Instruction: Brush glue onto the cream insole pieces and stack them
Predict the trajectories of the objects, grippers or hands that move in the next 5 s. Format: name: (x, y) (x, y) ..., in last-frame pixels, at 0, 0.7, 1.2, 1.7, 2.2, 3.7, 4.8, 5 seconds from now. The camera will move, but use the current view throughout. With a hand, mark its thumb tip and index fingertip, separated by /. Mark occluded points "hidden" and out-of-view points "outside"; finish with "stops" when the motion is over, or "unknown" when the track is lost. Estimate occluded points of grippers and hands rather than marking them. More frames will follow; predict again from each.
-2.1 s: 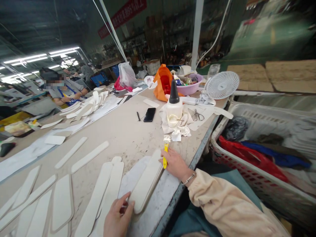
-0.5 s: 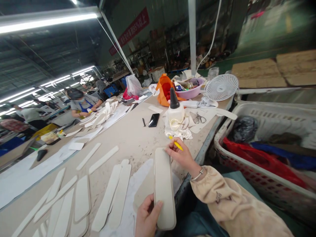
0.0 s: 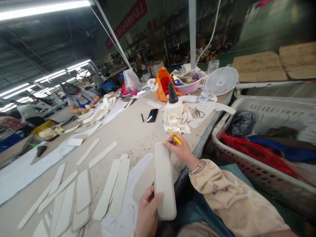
yellow glue brush: (176, 138) (174, 138) (174, 139) (175, 143) (175, 146) (166, 155) (144, 175) (149, 167)
layered cream insole piece: (164, 180) (165, 176) (163, 179) (162, 186) (166, 197) (44, 233) (47, 225) (47, 225)
left hand: (161, 191)/(163, 187) (170, 197)/(175, 196) (168, 204)/(176, 203) (169, 202)/(170, 192) (166, 194)/(168, 187) (24, 226)/(23, 226) (145, 197)/(135, 186) (145, 196)/(135, 185)
right hand: (166, 143)/(170, 139) (164, 146)/(169, 139) (163, 147)/(169, 141) (162, 151)/(169, 144) (162, 156)/(168, 149) (161, 158)/(159, 156) (142, 171)/(144, 178) (147, 163)/(154, 175)

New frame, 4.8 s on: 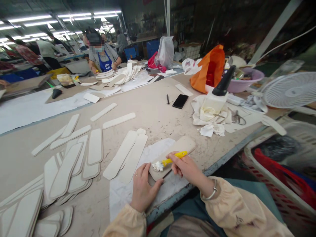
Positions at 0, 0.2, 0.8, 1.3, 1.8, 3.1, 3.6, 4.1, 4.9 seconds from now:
yellow glue brush: (170, 160) (178, 153) (201, 142) (176, 171) (187, 155) (178, 167) (193, 159) (211, 141) (215, 144)
left hand: (160, 179)/(150, 164) (159, 178)/(151, 164) (159, 178)/(151, 163) (160, 180)/(150, 164) (161, 181)/(151, 165) (160, 179)/(150, 165) (159, 179)/(150, 165) (159, 180)/(151, 165) (123, 166)/(127, 168)
right hand: (171, 155)/(168, 163) (178, 150)/(183, 164) (196, 143)/(193, 140) (175, 170)/(172, 175) (182, 153)/(187, 168) (174, 166)/(170, 169) (189, 159)/(187, 157) (207, 142)/(201, 141) (211, 147)/(206, 140)

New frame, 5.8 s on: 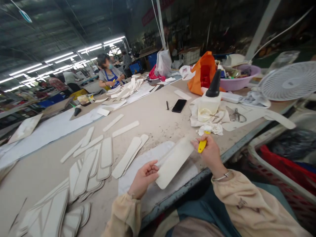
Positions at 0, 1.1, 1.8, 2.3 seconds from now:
yellow glue brush: (203, 143) (191, 145) (190, 146) (192, 144)
cream insole strip: (174, 163) (170, 159) stops
left hand: (159, 174)/(157, 162) (154, 167)/(152, 161) (154, 170)/(151, 167) (156, 169)/(152, 167)
right hand: (192, 141)/(201, 140) (185, 144)/(188, 144) (184, 144)/(186, 145) (186, 143)/(187, 142)

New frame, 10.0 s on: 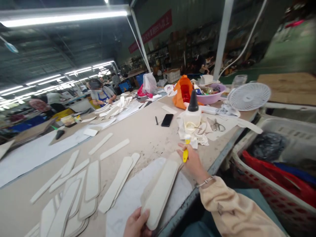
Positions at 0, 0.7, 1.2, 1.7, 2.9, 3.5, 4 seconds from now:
yellow glue brush: (186, 151) (190, 158) (189, 157) (209, 130) (206, 129) (161, 183) (174, 165)
cream insole strip: (161, 194) (62, 187) (74, 200) stops
beige insole backing: (162, 195) (63, 189) (75, 201) stops
left hand: (153, 210)/(154, 212) (48, 207)/(51, 209) (128, 210)/(123, 198) (157, 203)/(151, 187) (157, 205)/(147, 186) (156, 205)/(141, 183) (155, 204)/(143, 182)
right hand: (179, 152)/(183, 152) (181, 160)/(185, 158) (186, 159)/(183, 155) (204, 129)/(201, 130) (200, 127)/(199, 130) (157, 179)/(158, 185) (171, 162)/(172, 167)

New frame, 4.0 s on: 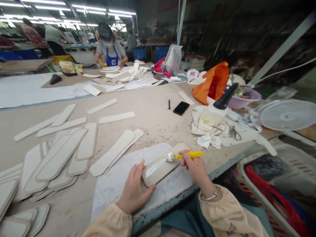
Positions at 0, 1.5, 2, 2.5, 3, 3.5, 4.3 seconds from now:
yellow glue brush: (184, 155) (193, 154) (205, 149) (198, 153) (218, 152) (224, 153) (206, 152)
cream insole strip: (113, 152) (113, 152) (113, 152) (113, 152) (113, 152) (118, 149) (181, 171)
left hand: (151, 184)/(144, 160) (151, 183)/(145, 162) (151, 183)/(145, 163) (150, 184)/(146, 163) (117, 163)/(113, 155) (106, 162)/(106, 164) (160, 170)/(159, 172)
right hand: (183, 151)/(179, 156) (190, 151)/(191, 163) (203, 146)/(200, 149) (194, 152)/(190, 151) (217, 149)/(209, 147) (223, 150)/(213, 147) (196, 151)/(198, 146)

